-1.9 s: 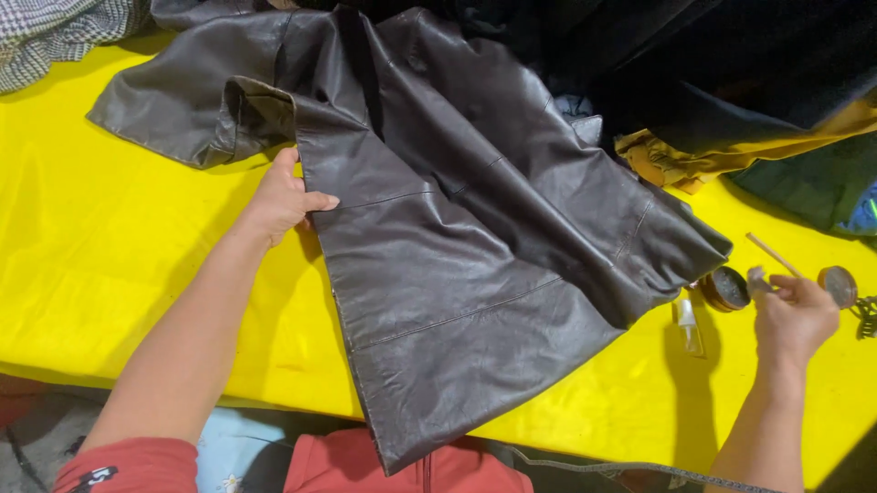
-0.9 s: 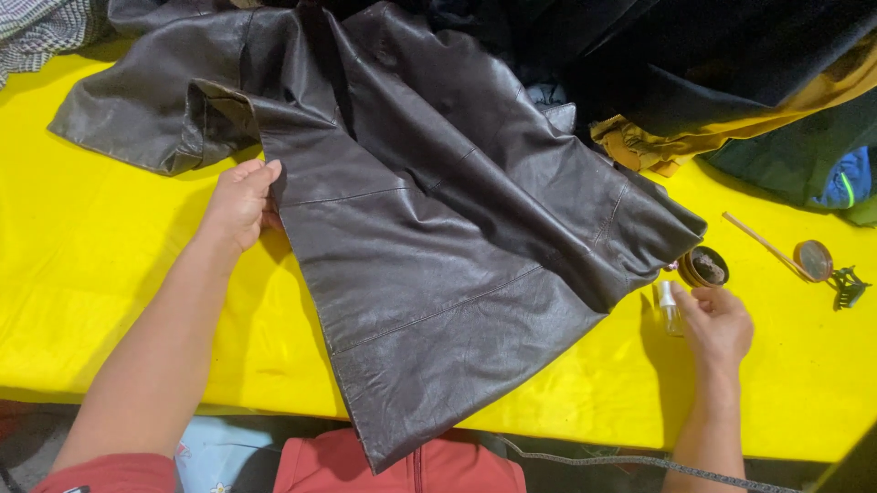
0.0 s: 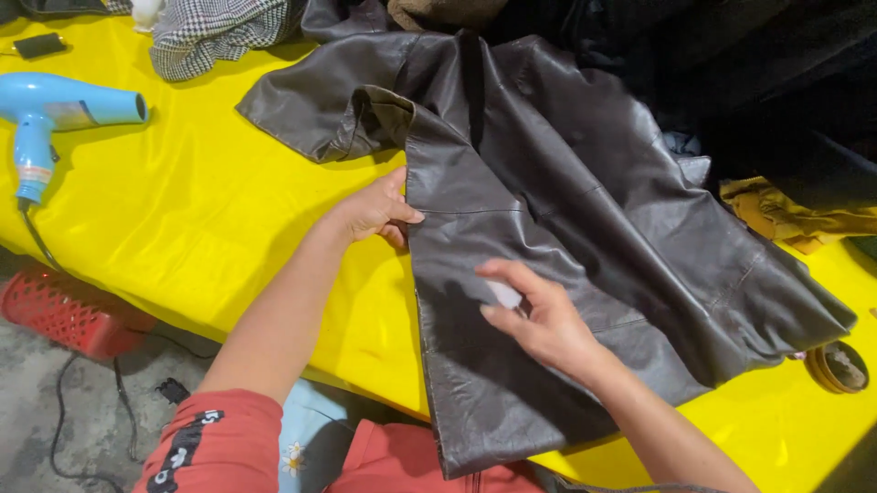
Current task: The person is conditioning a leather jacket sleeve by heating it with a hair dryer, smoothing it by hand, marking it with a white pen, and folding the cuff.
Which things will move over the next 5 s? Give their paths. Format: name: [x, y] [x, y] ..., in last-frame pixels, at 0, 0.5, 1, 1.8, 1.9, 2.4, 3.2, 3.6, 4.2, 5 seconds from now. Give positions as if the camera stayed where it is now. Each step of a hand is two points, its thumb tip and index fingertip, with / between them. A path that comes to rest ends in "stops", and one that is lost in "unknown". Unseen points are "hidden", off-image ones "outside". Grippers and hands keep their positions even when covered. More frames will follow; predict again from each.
dark brown leather jacket: [548, 240] [554, 239] [569, 232] [562, 229] [561, 229] [564, 228] [558, 238] [552, 237] [550, 243] [572, 251]
small clear spray bottle with white top: [504, 294] [513, 210] [495, 172] [500, 200] [496, 202] [484, 129] [468, 268] [455, 355] [489, 305] [593, 297]
left hand: [426, 221]/[426, 163] [425, 215]/[429, 169] [413, 176]/[410, 181] [418, 160]/[417, 168] [415, 154]/[413, 161] [410, 161]/[415, 141] [428, 193]/[419, 150] [427, 180]/[413, 153] [427, 226]/[429, 175] [494, 347]/[510, 252]
right hand: [486, 312]/[480, 267] [494, 223]/[497, 181] [476, 182]/[483, 142] [489, 205]/[488, 181] [486, 211]/[485, 185] [468, 140]/[479, 100] [454, 288]/[454, 257] [456, 360]/[447, 348] [477, 313]/[462, 282] [567, 304]/[584, 275]

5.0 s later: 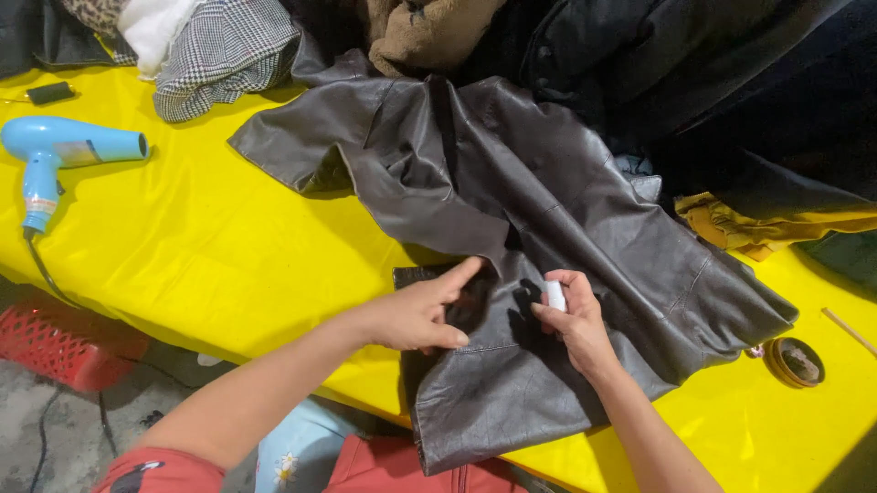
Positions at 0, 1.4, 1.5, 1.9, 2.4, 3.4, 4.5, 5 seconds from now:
dark brown leather jacket: [528, 253] [519, 235] [531, 228] [538, 236] [528, 238] [522, 238] [530, 239] [537, 235]
small clear spray bottle with white top: [555, 299] [486, 261] [472, 228] [465, 177] [436, 179] [459, 265] [466, 188] [495, 218]
left hand: [462, 343]/[475, 258] [379, 192]/[399, 201] [379, 194]/[399, 203] [373, 187]/[397, 198] [373, 178]/[396, 195] [411, 242]/[409, 205] [373, 178]/[392, 190] [391, 217]/[387, 217]
right hand: [533, 307]/[547, 280] [478, 268]/[457, 240] [462, 235]/[449, 206] [458, 176]/[457, 151] [425, 176]/[426, 150] [432, 278]/[449, 232] [452, 198]/[455, 163] [473, 229]/[490, 199]

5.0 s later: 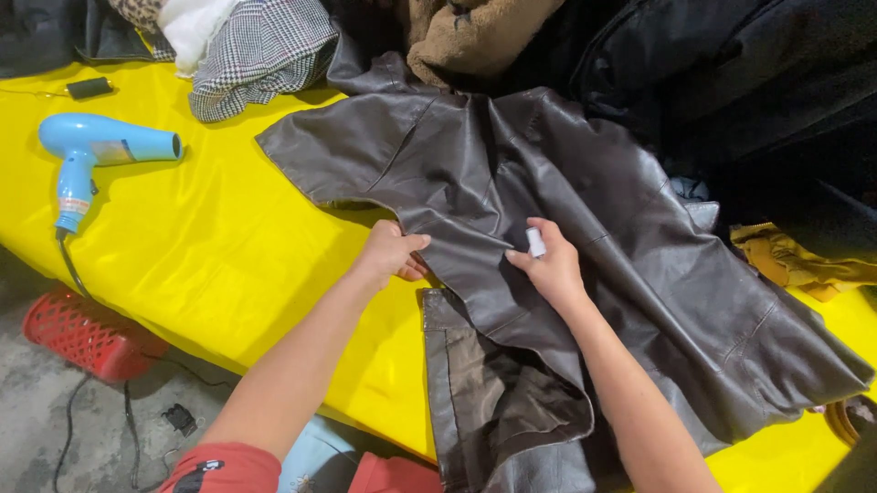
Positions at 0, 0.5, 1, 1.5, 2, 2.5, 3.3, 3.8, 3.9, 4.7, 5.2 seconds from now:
dark brown leather jacket: [582, 267] [568, 271] [574, 271] [571, 269] [565, 270] [564, 269] [556, 273] stops
small clear spray bottle with white top: [536, 244] [491, 254] [514, 258] [517, 268] [503, 346] [498, 312] [683, 318] [817, 448] [807, 445] [808, 462] [808, 462]
left hand: [425, 238]/[420, 237] [424, 232]/[411, 231] [421, 232]/[409, 232] [421, 224]/[412, 228] [442, 254]/[433, 227] [439, 238]/[432, 231] [434, 220]/[424, 238] [417, 210]/[416, 212] [399, 195]/[408, 195] [417, 214]/[415, 194] [297, 179]/[295, 161]
right hand: [511, 255]/[531, 223] [454, 275]/[490, 222] [493, 265]/[512, 226] [503, 279]/[510, 241] [475, 371]/[486, 318] [493, 321]/[478, 280] [662, 322]/[672, 291] [807, 439]/[826, 439] [804, 441]/[812, 435] [492, 391]/[500, 348] [502, 389]/[478, 367]

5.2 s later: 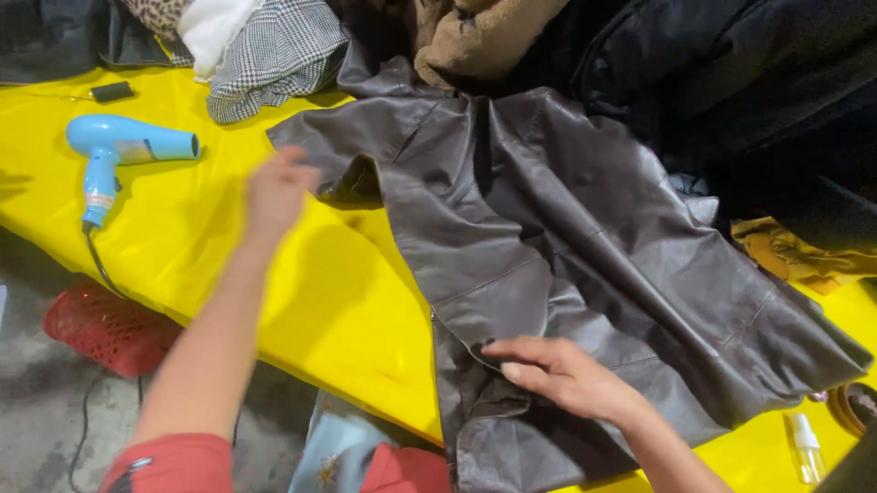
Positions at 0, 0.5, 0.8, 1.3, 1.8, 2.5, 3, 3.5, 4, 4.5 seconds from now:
left hand: [310, 176]/[308, 159] [331, 277]/[325, 253] [479, 375]/[428, 374] [468, 375]/[470, 363] [465, 381]/[474, 331] [466, 376]/[453, 309] [458, 384]/[462, 320] [469, 378]/[472, 379] [459, 374]/[454, 306] [454, 380]/[458, 309]
right hand: [507, 372]/[483, 354] [444, 296]/[451, 252] [447, 276]/[460, 241] [485, 268]/[490, 234] [475, 293]/[476, 257] [516, 316]/[514, 279] [561, 363]/[573, 322] [861, 349]/[859, 349] [807, 380]/[817, 376] unknown

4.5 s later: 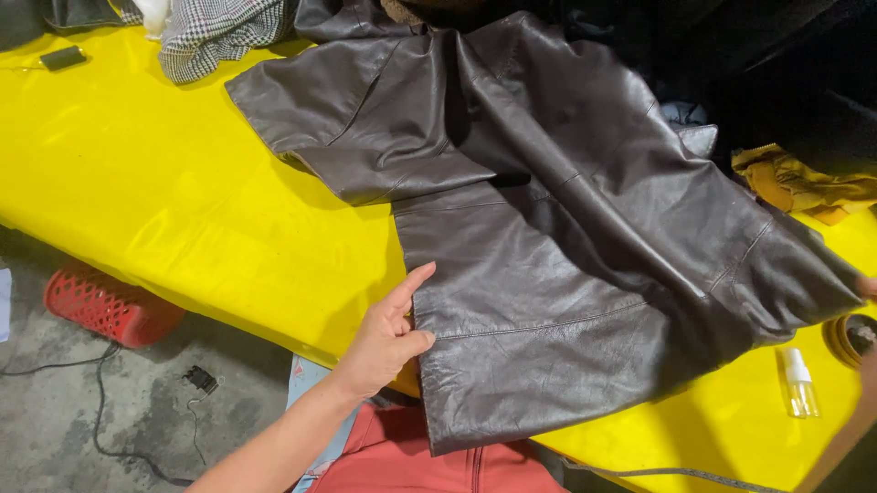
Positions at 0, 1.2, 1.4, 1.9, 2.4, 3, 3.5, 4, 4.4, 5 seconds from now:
dark brown leather jacket: [534, 219] [541, 216] [549, 214] [569, 216] [566, 211] [554, 211] [555, 210] [555, 206] [555, 200] [553, 189]
pink-handled thread snips: hidden [463, 312] [494, 302] [544, 255] [536, 264] [455, 342] [529, 274] [576, 241] [518, 235] [539, 221]
left hand: [429, 336]/[430, 264] [457, 368]/[430, 254] [456, 337]/[456, 247] [473, 245]/[471, 252] [460, 262]/[461, 244] [429, 246]/[437, 245] [446, 238]/[454, 203] [485, 216]/[481, 225] [481, 226]/[482, 230] [471, 270]/[486, 248]

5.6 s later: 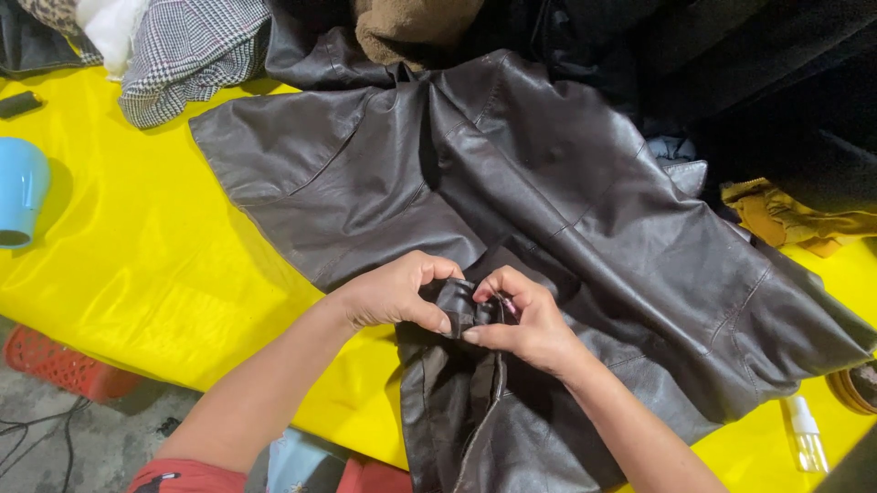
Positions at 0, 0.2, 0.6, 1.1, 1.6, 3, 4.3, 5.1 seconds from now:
dark brown leather jacket: [534, 249] [536, 248] [536, 251] [535, 249] [534, 252] [534, 248] [521, 263] [534, 256]
pink-handled thread snips: [504, 303] [503, 293] [504, 298] [514, 290] [526, 292] [494, 297] hidden hidden
left hand: [448, 332]/[471, 297] [454, 334]/[474, 307] [457, 329]/[472, 306] [392, 278]/[403, 271] [384, 242]/[400, 242] [425, 295]/[429, 282] [296, 246]/[315, 226] outside
right hand: [468, 334]/[478, 300] [462, 321]/[481, 279] [465, 319]/[474, 291] [478, 312]/[484, 305] [493, 319]/[494, 309] [463, 309]/[475, 289] [854, 352]/[849, 396] unknown

